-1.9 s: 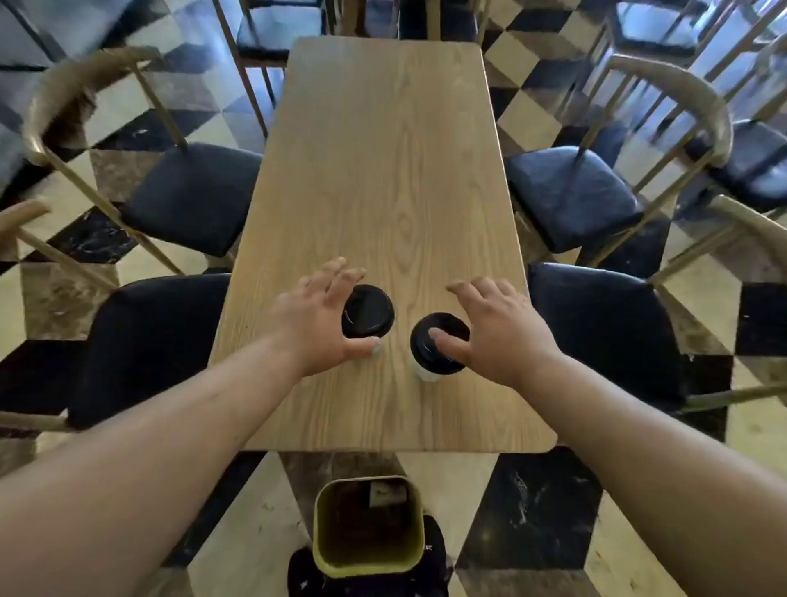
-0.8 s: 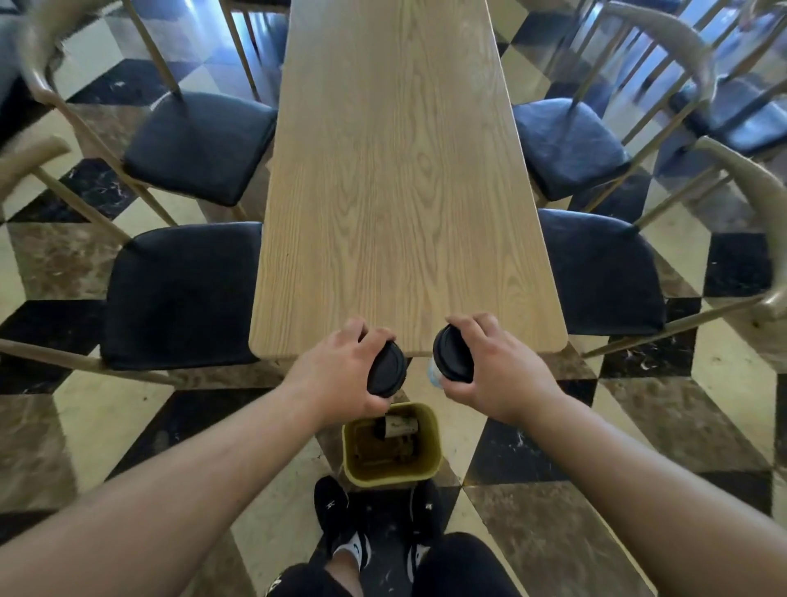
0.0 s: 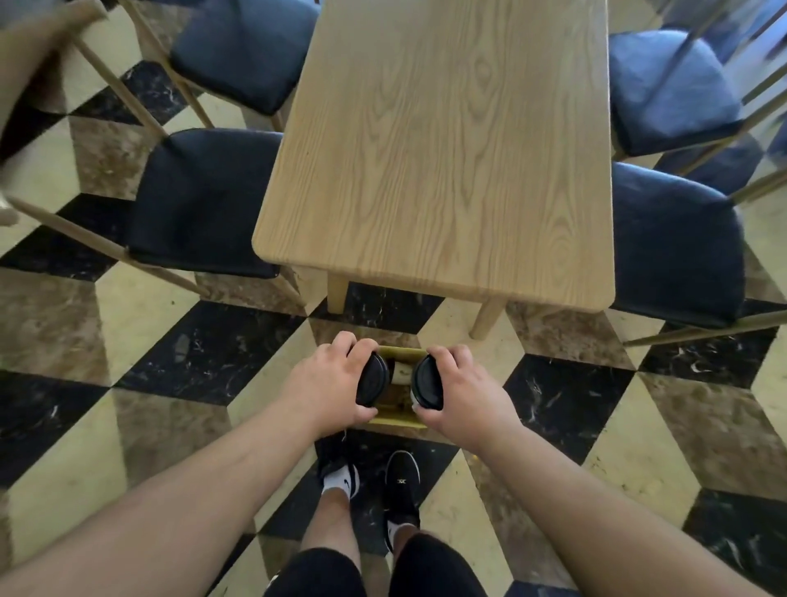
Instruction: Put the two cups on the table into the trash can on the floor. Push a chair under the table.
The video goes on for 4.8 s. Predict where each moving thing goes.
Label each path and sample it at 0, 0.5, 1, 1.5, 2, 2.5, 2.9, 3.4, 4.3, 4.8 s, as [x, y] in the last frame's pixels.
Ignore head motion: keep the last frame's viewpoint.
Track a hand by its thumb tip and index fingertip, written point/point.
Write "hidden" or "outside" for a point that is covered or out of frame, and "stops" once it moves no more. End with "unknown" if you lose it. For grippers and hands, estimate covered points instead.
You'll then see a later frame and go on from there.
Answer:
white paper cup with black lid: [371, 379] [354, 391] hidden hidden hidden hidden hidden hidden hidden hidden
white paper cup with black lid: [427, 384] [393, 416] hidden hidden hidden hidden hidden hidden hidden hidden
left hand: [382, 407]/[373, 338] [334, 349]/[306, 286] outside outside outside outside outside outside outside outside
right hand: [410, 403]/[429, 342] [400, 335]/[425, 263] outside outside outside outside outside outside outside outside

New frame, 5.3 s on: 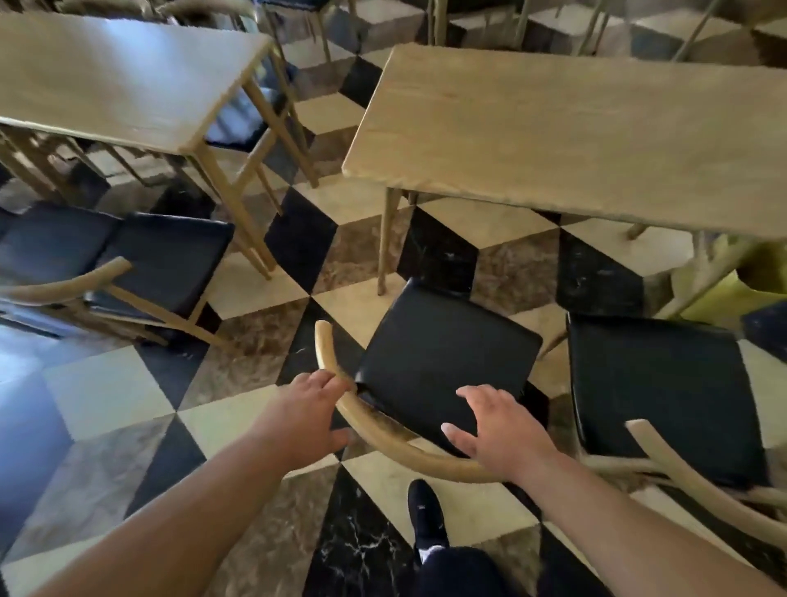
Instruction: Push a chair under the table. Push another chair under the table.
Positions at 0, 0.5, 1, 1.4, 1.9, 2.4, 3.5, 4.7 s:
wooden chair with black seat: [443, 367] [440, 371] [447, 344] [452, 303] [456, 277] [455, 268] [464, 253] [464, 253]
wooden chair with black seat: [664, 400] [664, 400] [664, 400] [664, 400] [664, 400] [664, 400] [664, 400] [644, 391]
left hand: [356, 426]/[354, 377] [337, 410]/[355, 382] [359, 363]/[369, 350] [377, 310]/[393, 298] [403, 258]/[407, 257] [405, 238]/[409, 240] [421, 281]/[425, 244] [747, 479]/[742, 432]
right hand: [446, 421]/[460, 386] [424, 476]/[440, 451] [462, 426]/[471, 412] [481, 351]/[486, 341] [493, 287]/[498, 277] [499, 262]/[500, 257] [482, 290]/[511, 266] outside

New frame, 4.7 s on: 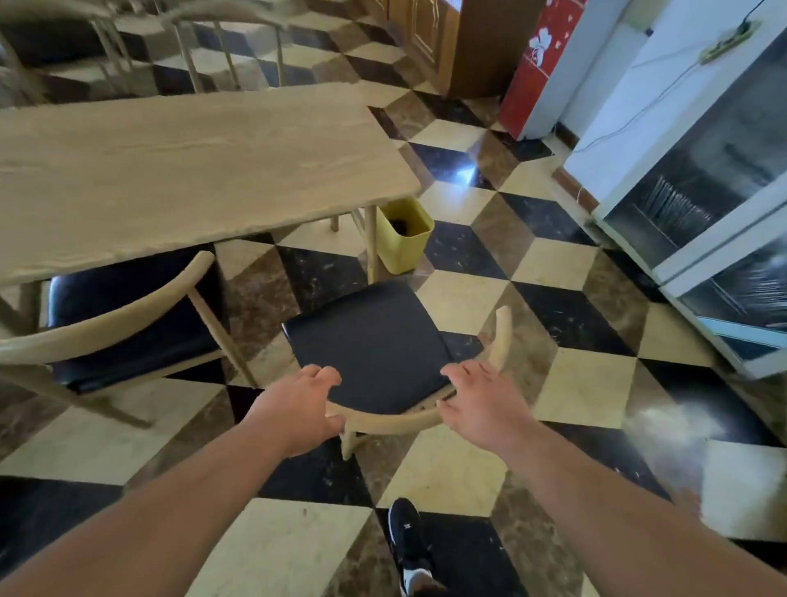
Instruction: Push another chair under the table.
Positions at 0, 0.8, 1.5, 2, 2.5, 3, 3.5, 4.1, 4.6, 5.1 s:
wooden chair with black seat: [373, 351] [372, 357] [344, 346] [327, 316] [312, 293] [314, 276] [313, 272] [296, 265] [287, 260] [286, 244]
left hand: [346, 412]/[341, 374] [397, 432]/[389, 421] [321, 404]/[326, 391] [285, 363]/[291, 352] [284, 322]/[290, 319] [278, 285]/[282, 283] [282, 290]/[281, 284] [185, 294]/[176, 286] [176, 305]/[172, 294] [200, 280]/[183, 263]
right hand: [437, 397]/[443, 366] [477, 393]/[474, 387] [417, 383]/[417, 373] [378, 347]/[377, 340] [370, 298]/[368, 293] [358, 273]/[361, 264] [362, 276]/[360, 270] [243, 287]/[257, 278] [245, 286]/[259, 279] [243, 275]/[255, 261]

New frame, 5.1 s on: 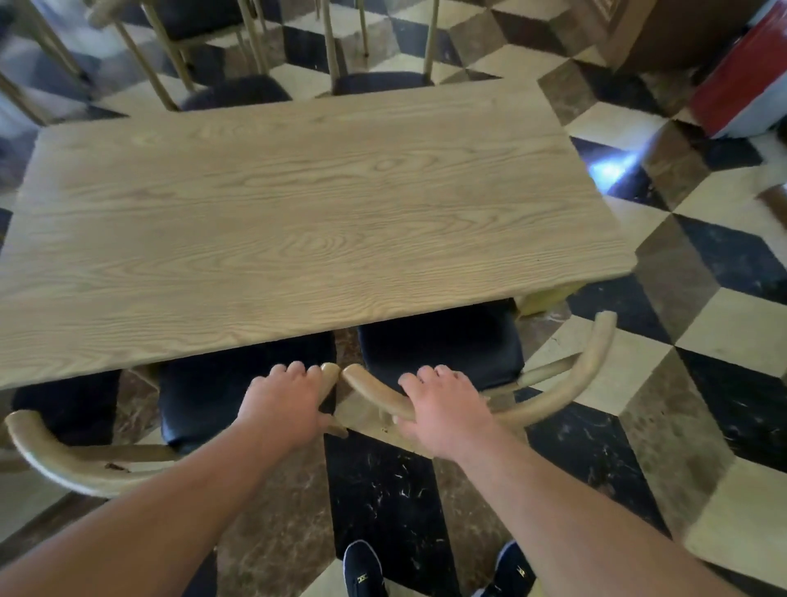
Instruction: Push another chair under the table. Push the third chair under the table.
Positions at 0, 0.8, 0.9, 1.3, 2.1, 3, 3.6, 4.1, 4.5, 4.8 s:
wooden chair with black seat: [445, 352] outside stops
left hand: [337, 413]/[318, 376] outside outside outside outside outside outside outside outside outside
right hand: [393, 414]/[406, 382] outside outside outside outside outside outside outside outside outside

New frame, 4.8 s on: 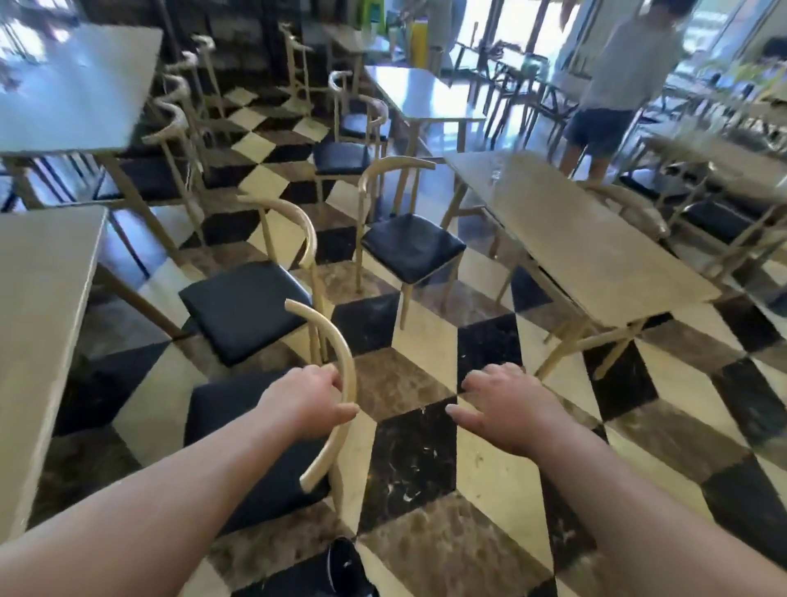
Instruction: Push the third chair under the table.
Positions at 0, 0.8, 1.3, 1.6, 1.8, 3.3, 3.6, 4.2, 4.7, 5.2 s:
wooden chair with black seat: [256, 446] [256, 446] [256, 446] [256, 446] [267, 431] [141, 464] [129, 466] [129, 460] [121, 462] [100, 462]
left hand: [362, 406]/[342, 384] [245, 324]/[225, 327] [264, 343]/[237, 362] [305, 368]/[279, 390] [318, 386]/[297, 410] [182, 451]/[171, 458] [139, 470]/[136, 470] [133, 474]/[139, 472] [133, 474]/[142, 465] [154, 448]/[122, 458]
right hand: [442, 402]/[465, 387] [280, 273]/[289, 267] [291, 279]/[284, 279] [304, 311]/[285, 312] [311, 343]/[295, 343] [189, 377]/[182, 378] [157, 384]/[151, 387] [152, 380]/[155, 384] [154, 381]/[155, 384] [162, 381]/[148, 384]

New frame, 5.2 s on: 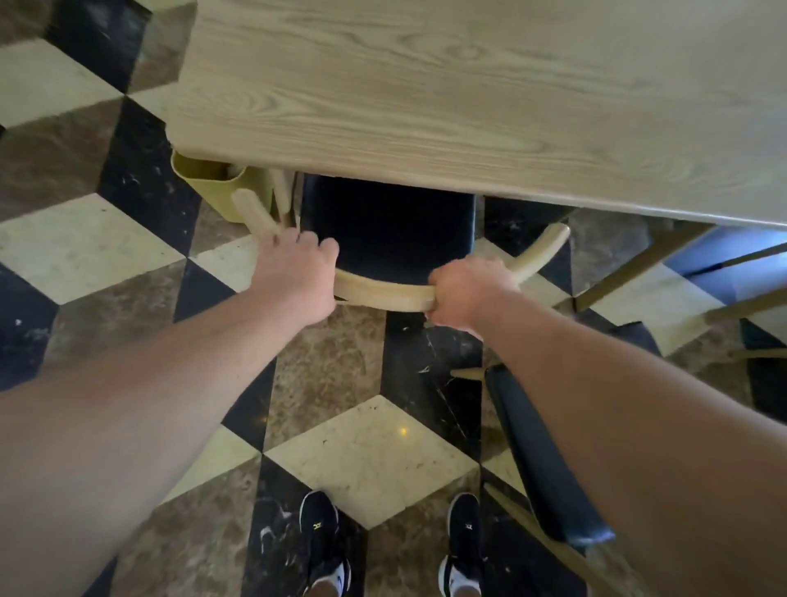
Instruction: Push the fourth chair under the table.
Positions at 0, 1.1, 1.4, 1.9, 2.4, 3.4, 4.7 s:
wooden chair with black seat: [387, 234] [423, 251] [423, 251] [423, 251] [423, 251] [423, 251] [416, 247]
wooden chair with black seat: [572, 437] [572, 437] [582, 418] [560, 372] [566, 311] [571, 288] [588, 283]
left hand: [327, 297]/[329, 260] outside outside [689, 582]/[663, 541] [640, 420]/[635, 406] [637, 301]/[635, 302] [534, 269]/[525, 261]
right hand: [432, 311]/[436, 292] outside outside [777, 579]/[754, 556] [766, 452]/[742, 436] [755, 331]/[730, 330] [602, 274]/[619, 267]

